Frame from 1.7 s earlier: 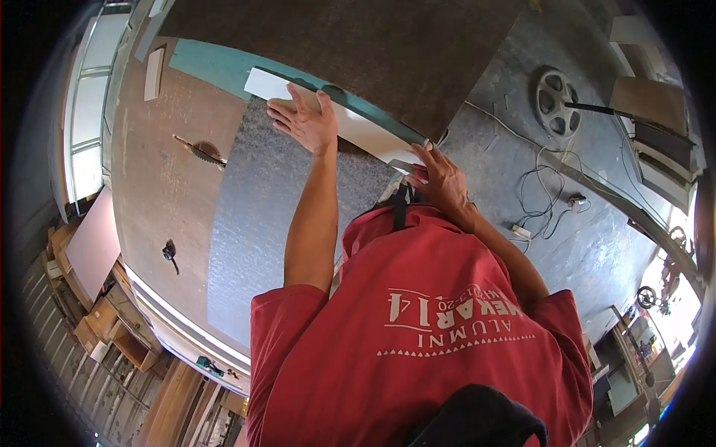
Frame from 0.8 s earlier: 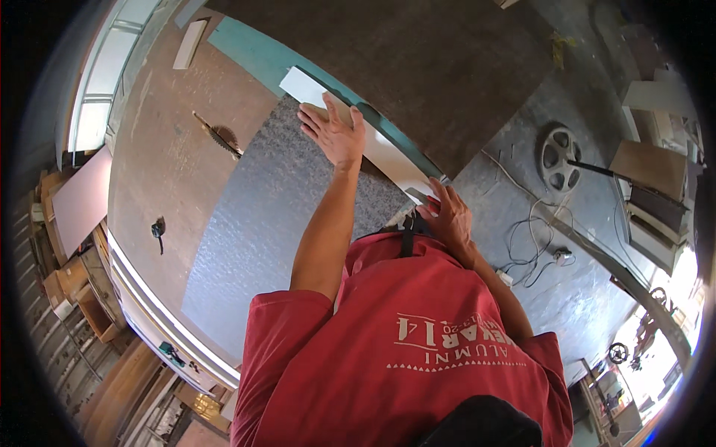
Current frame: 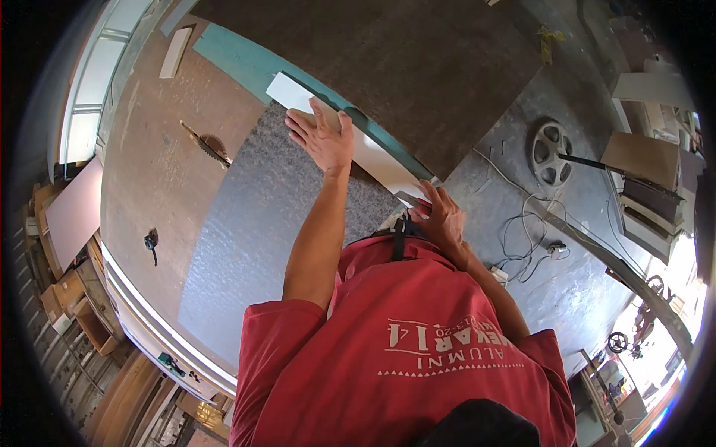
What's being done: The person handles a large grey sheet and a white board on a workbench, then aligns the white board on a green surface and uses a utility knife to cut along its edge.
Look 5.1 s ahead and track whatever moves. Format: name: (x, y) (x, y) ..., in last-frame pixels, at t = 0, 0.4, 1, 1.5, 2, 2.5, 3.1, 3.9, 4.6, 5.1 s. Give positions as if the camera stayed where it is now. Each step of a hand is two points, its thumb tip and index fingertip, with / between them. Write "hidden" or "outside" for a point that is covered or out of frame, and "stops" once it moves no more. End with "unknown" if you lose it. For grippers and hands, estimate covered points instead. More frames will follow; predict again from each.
red utility knife: (415, 205) (414, 204) (418, 206) (444, 180) (367, 113) (300, 85) (302, 88) (383, 149) (438, 204) (435, 185)
right hand: (415, 213)/(424, 183) (413, 211)/(422, 182) (417, 211)/(426, 184) (437, 192)/(446, 179) (372, 130)/(376, 111) (308, 102)/(316, 92) (311, 107)/(319, 96) (390, 168)/(393, 154) (443, 221)/(445, 205) (437, 201)/(440, 186)

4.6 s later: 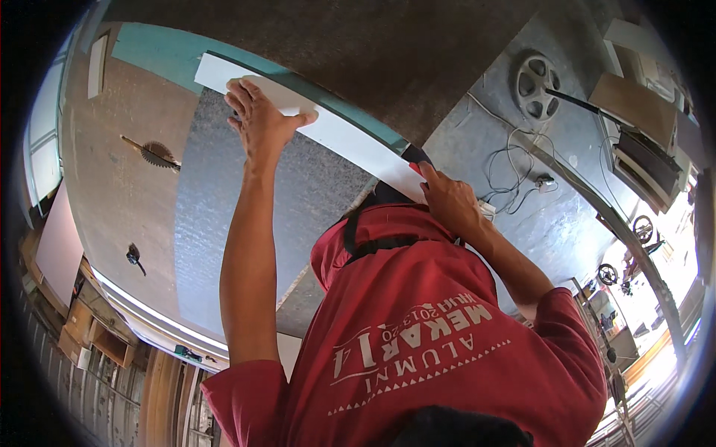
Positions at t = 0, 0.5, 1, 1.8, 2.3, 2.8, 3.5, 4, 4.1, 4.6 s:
long white board: (307, 125) (310, 125) (303, 129) (296, 132) (293, 137) (285, 157) (152, 231) (134, 279) (150, 268) (150, 268)
large grey laminate sheet: (218, 201) (218, 201) (218, 201) (218, 201) (218, 201) (218, 201) (218, 201) (218, 201) (218, 201) (224, 296)
red utility knife: (416, 169) (410, 154) (250, 63) (240, 61) (417, 161) (418, 177) (367, 152) (386, 141) (417, 159) (333, 271)
right hand: (423, 187)/(424, 168) (414, 173)/(417, 155) (262, 82)/(269, 67) (249, 83)/(261, 67) (411, 169)/(422, 158) (412, 192)/(421, 159) (356, 165)/(365, 146) (389, 156)/(407, 150) (394, 168)/(411, 162) (315, 291)/(330, 272)

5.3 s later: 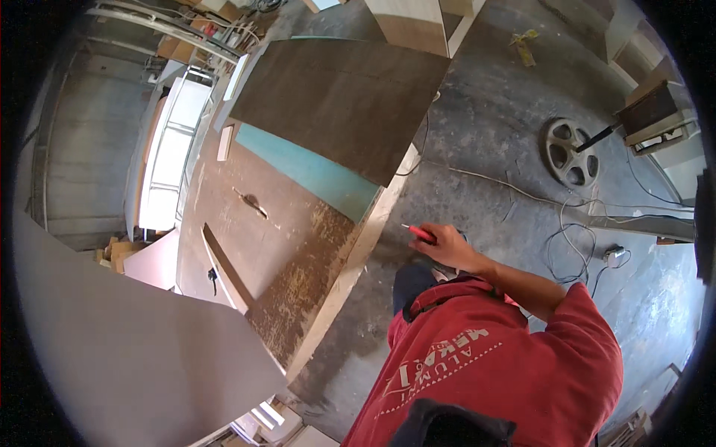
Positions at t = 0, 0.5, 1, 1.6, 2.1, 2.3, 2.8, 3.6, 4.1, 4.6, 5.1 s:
red utility knife: (421, 232) (479, 261) (531, 265) (585, 187) (582, 49) (571, 7) outside outside outside outside outside
right hand: (414, 244)/(422, 237) (472, 270)/(479, 265) (527, 272)/(522, 274) (587, 189)/(582, 191) (576, 46)/(573, 49) (567, 2)/(560, 2) outside outside outside outside outside

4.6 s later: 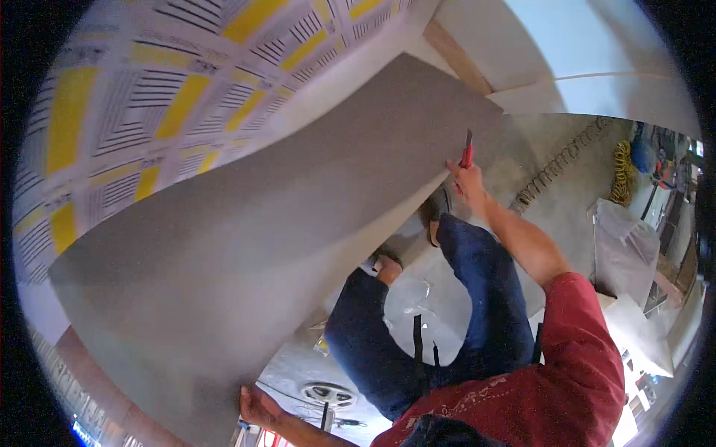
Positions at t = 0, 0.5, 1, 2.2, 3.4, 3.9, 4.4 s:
large grey laminate sheet: (263, 235) (292, 174) (327, 152) (331, 140) (313, 165) (308, 162) (305, 162)
red utility knife: (467, 153) (430, 126) (439, 116) (425, 116) (440, 103) stops
left hand: (238, 389)/(227, 378) (258, 317)/(249, 309) (256, 291)/(248, 288) (249, 276)/(250, 270) (275, 247)/(279, 251) stops
right hand: (448, 160)/(456, 168) (420, 133)/(424, 141) (431, 125)/(438, 133) (430, 121)/(428, 108) (445, 109)/(436, 101) stops

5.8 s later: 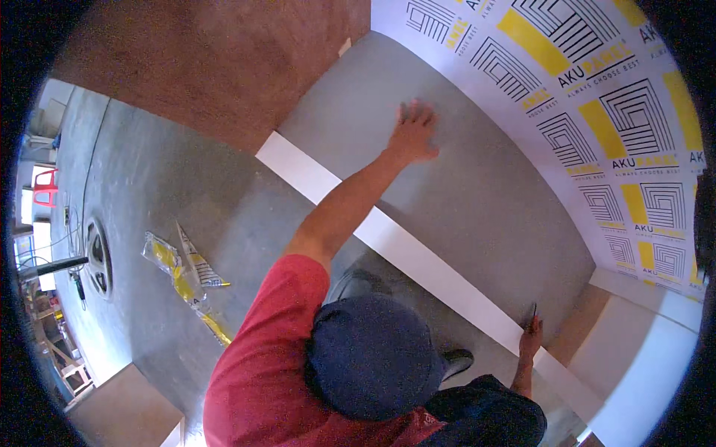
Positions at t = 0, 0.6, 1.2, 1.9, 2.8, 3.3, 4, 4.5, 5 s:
large grey laminate sheet: (453, 184) (451, 185) (447, 184) (445, 184) (451, 183) (456, 185) (472, 181) (533, 121) hidden
red utility knife: (533, 320) (533, 323) (534, 323) (534, 322) (540, 329) (523, 327) (532, 321) (575, 365) hidden
right hand: (529, 326)/(535, 315) (528, 326)/(536, 315) (528, 329)/(535, 317) (529, 330)/(537, 317) (530, 328)/(537, 319) (518, 327)/(525, 321) (531, 319)/(536, 310) (573, 367)/(573, 354) unknown

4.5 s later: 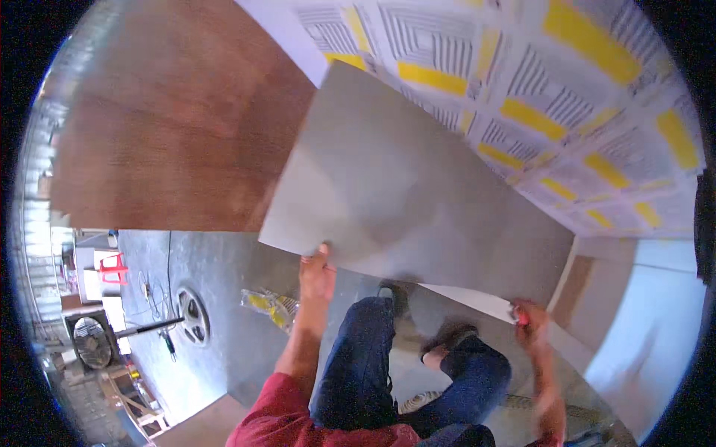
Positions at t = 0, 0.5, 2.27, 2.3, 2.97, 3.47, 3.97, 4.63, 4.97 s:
large grey laminate sheet: (414, 196) (103, 316) (42, 292) (43, 289) (41, 243) (40, 211) (40, 163) (77, 147) (78, 144)
red utility knife: (520, 315) (493, 395) (136, 211) (132, 210) (92, 217) (81, 190) (86, 166) (103, 125) (109, 106)
left hand: (322, 246)/(317, 235) (165, 435)/(146, 415) unknown
right hand: (520, 317)/(515, 308) (486, 400)/(490, 387) (135, 218)/(142, 213) (130, 217)/(137, 213) (91, 221)/(94, 219) (79, 193)/(82, 190) (85, 168)/(87, 165) (101, 127)/(105, 128) (107, 109)/(111, 106)

